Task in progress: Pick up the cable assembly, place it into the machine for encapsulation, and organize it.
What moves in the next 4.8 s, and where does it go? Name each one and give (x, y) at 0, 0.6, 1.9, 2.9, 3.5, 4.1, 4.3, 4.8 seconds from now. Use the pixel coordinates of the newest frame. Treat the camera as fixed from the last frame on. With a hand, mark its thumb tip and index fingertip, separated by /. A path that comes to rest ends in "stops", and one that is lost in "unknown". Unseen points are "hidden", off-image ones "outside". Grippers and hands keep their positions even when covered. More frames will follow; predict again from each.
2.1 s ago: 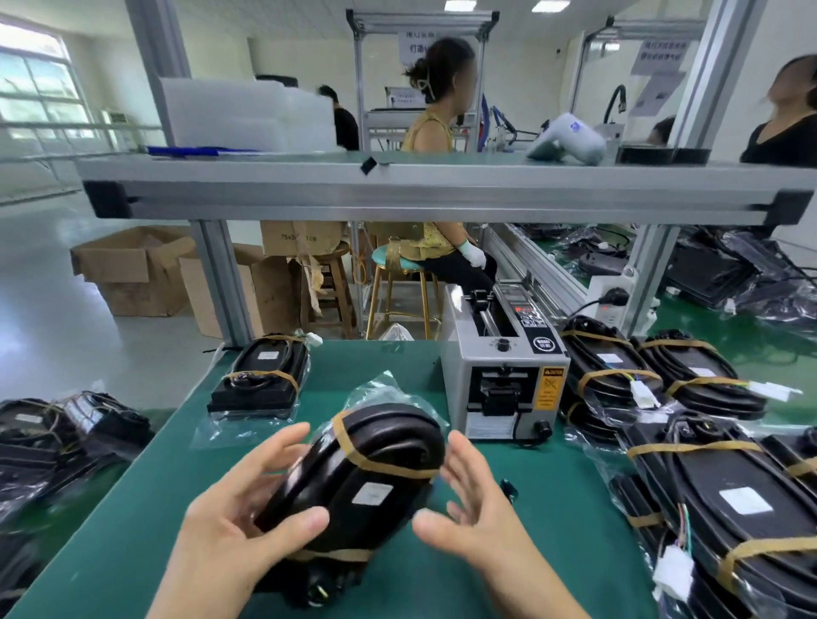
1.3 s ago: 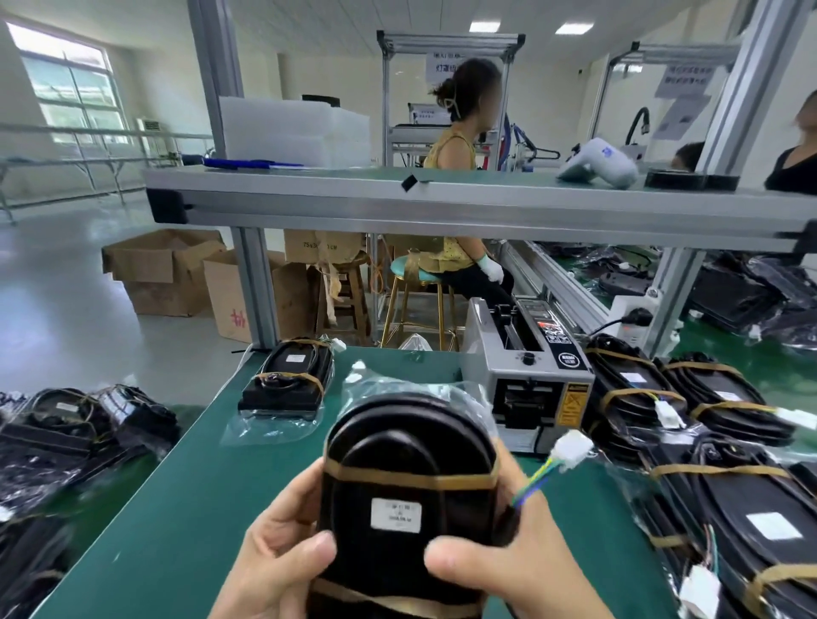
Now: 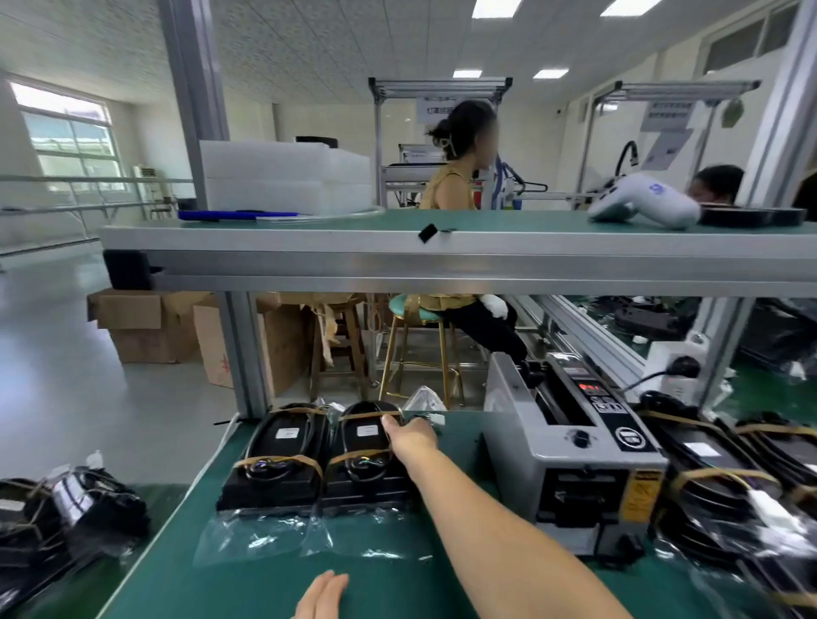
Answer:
black oval cable assembly with rubber bands: (785, 593) (785, 593) (555, 536) outside outside (426, 595) (428, 595) (447, 590)
right hand: (381, 419)/(406, 435) outside outside (518, 616)/outside (517, 584)/(516, 614) (592, 490)/(591, 492) (584, 486)/(594, 494) outside

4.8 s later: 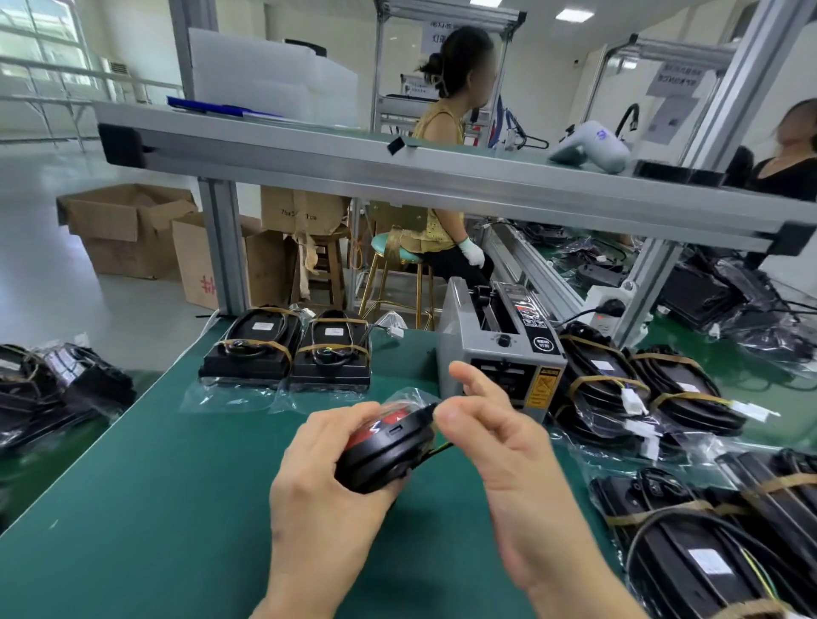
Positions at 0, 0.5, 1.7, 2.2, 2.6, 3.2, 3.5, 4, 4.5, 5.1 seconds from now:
black oval cable assembly with rubber bands: (386, 449) (382, 466) (381, 468) (384, 468) (385, 465) (349, 460) (384, 473) (383, 487) (388, 489) (396, 480)
left hand: (404, 480)/(394, 416) (421, 476)/(398, 419) (414, 478)/(387, 423) (415, 474)/(390, 418) (413, 479)/(388, 423) (366, 470)/(316, 406) (339, 523)/(321, 430) (376, 502)/(366, 449) (371, 514)/(369, 449) (367, 544)/(371, 468)
right hand: (424, 418)/(422, 430) (408, 442)/(402, 457) (405, 438)/(398, 456) (404, 443)/(402, 464) (411, 442)/(431, 406) (453, 486)/(504, 354) (419, 494)/(424, 427) (392, 478)/(387, 417) (356, 453)/(362, 453) (510, 395)/(502, 399)

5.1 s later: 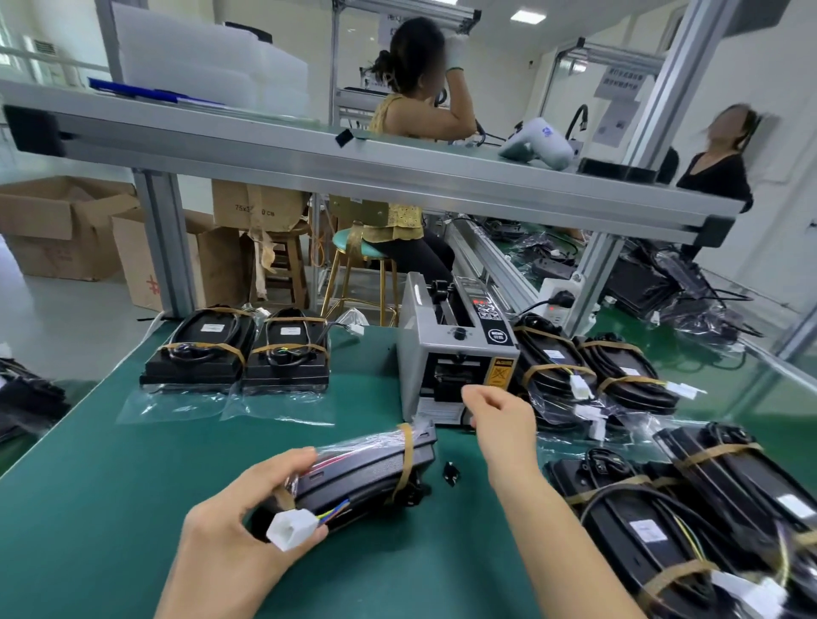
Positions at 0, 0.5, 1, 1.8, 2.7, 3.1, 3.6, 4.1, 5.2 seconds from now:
black oval cable assembly with rubber bands: (351, 479) (351, 475) (354, 472) (342, 493) (341, 491) (341, 491) (341, 487) (338, 491) (346, 489)
left hand: (323, 547)/(325, 469) (332, 539)/(326, 462) (343, 532)/(328, 464) (351, 542)/(334, 470) (340, 540)/(328, 469) (339, 529)/(328, 469) stops
right hand: (466, 387)/(459, 392) (460, 372)/(465, 376) (411, 388)/(410, 403) (338, 488)/(330, 496) (339, 487)/(331, 507) (336, 489)/(332, 509) (335, 488)/(332, 508) (339, 483)/(335, 508) (328, 479)/(363, 439)

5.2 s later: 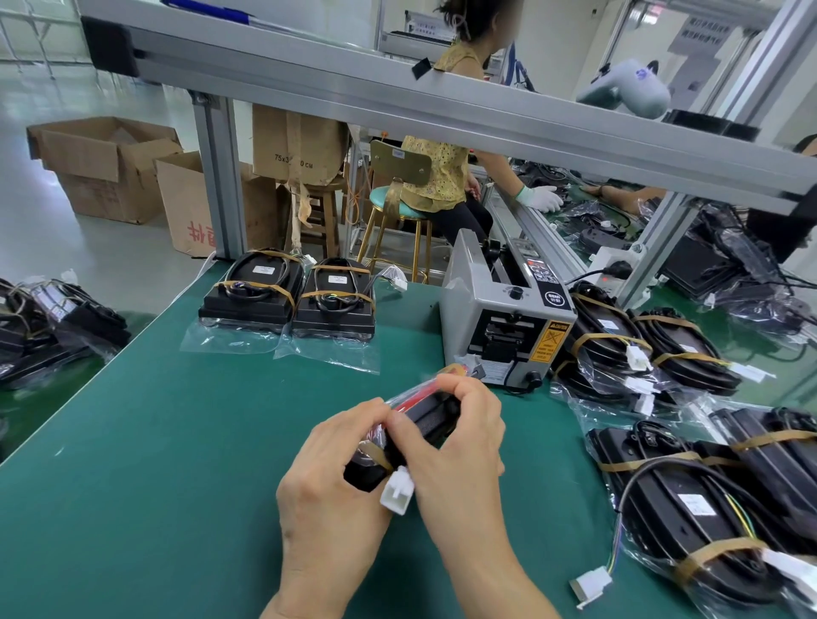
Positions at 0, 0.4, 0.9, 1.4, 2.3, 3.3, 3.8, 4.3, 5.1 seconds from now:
black oval cable assembly with rubber bands: (406, 428) (407, 429) (356, 434) (407, 429) (418, 428) (405, 427) (404, 437) stops
left hand: (396, 466)/(394, 405) (401, 477)/(393, 409) (288, 489)/(308, 401) (432, 423)/(418, 377) (400, 400)/(413, 384) (438, 429)/(441, 352) (437, 441)/(429, 371) (435, 438)/(428, 364) (435, 438)/(431, 362)
right hand: (389, 416)/(426, 382) (422, 396)/(444, 367) (422, 432)/(423, 362) (433, 384)/(414, 383) (466, 371)/(459, 381) (512, 333)/(523, 341) (445, 402)/(444, 419) (438, 408)/(432, 426) (438, 411)/(437, 427)

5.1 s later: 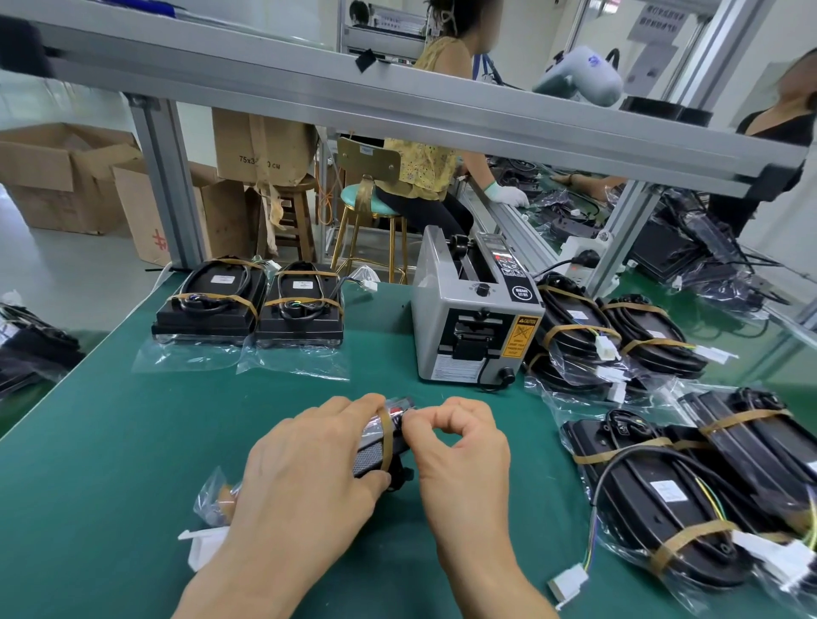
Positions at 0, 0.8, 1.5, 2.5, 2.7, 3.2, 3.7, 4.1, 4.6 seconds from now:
black oval cable assembly with rubber bands: (370, 449) (368, 453) (349, 421) (353, 425) (365, 431) (348, 435) (350, 421) (372, 405) (379, 396)
left hand: (401, 449)/(393, 370) (400, 452)/(391, 371) (319, 479)/(305, 343) (346, 419)/(347, 350) (361, 406)/(356, 352) (333, 357)/(336, 354) (354, 448)/(338, 367) (393, 456)/(368, 368) (413, 458)/(381, 373)
right hand: (404, 420)/(402, 438) (384, 423)/(404, 405) (376, 468)/(402, 306) (375, 438)/(373, 343) (396, 452)/(395, 361) (392, 458)/(379, 359) (486, 367)/(475, 343) (483, 332)/(483, 337) (446, 327)/(430, 333)

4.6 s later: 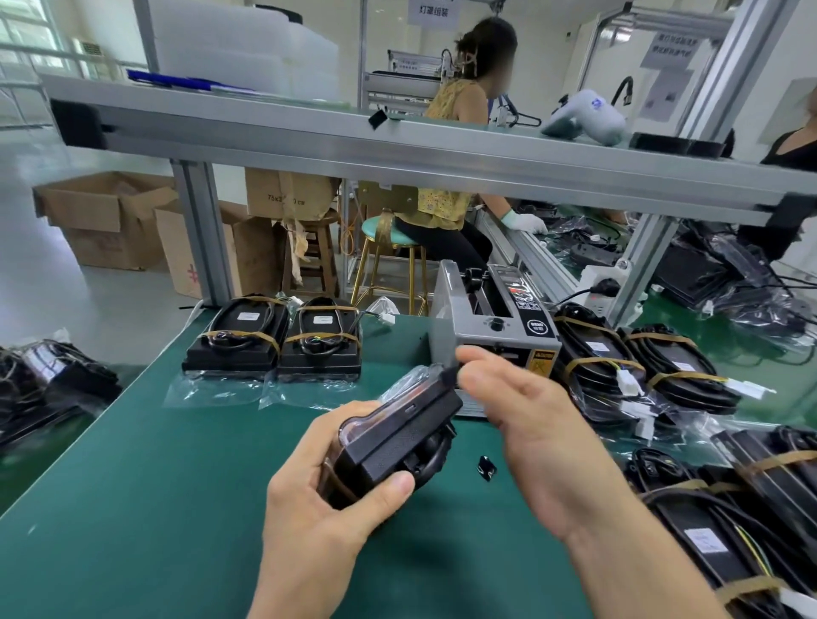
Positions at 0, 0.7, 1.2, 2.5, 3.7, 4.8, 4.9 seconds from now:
black oval cable assembly with rubber bands: (389, 440) (393, 447) (389, 447) (365, 464) (365, 463) (356, 481) (354, 484)
left hand: (424, 505)/(392, 417) (423, 502)/(389, 416) (424, 505)/(392, 419) (355, 503)/(338, 427) (324, 514)/(308, 435) (377, 526)/(336, 472) (371, 529)/(339, 476)
right hand: (454, 371)/(440, 376) (418, 414)/(416, 424) (416, 409)/(413, 422) (430, 398)/(459, 340) (508, 402)/(495, 396) (341, 484)/(346, 494) (346, 486)/(341, 500)

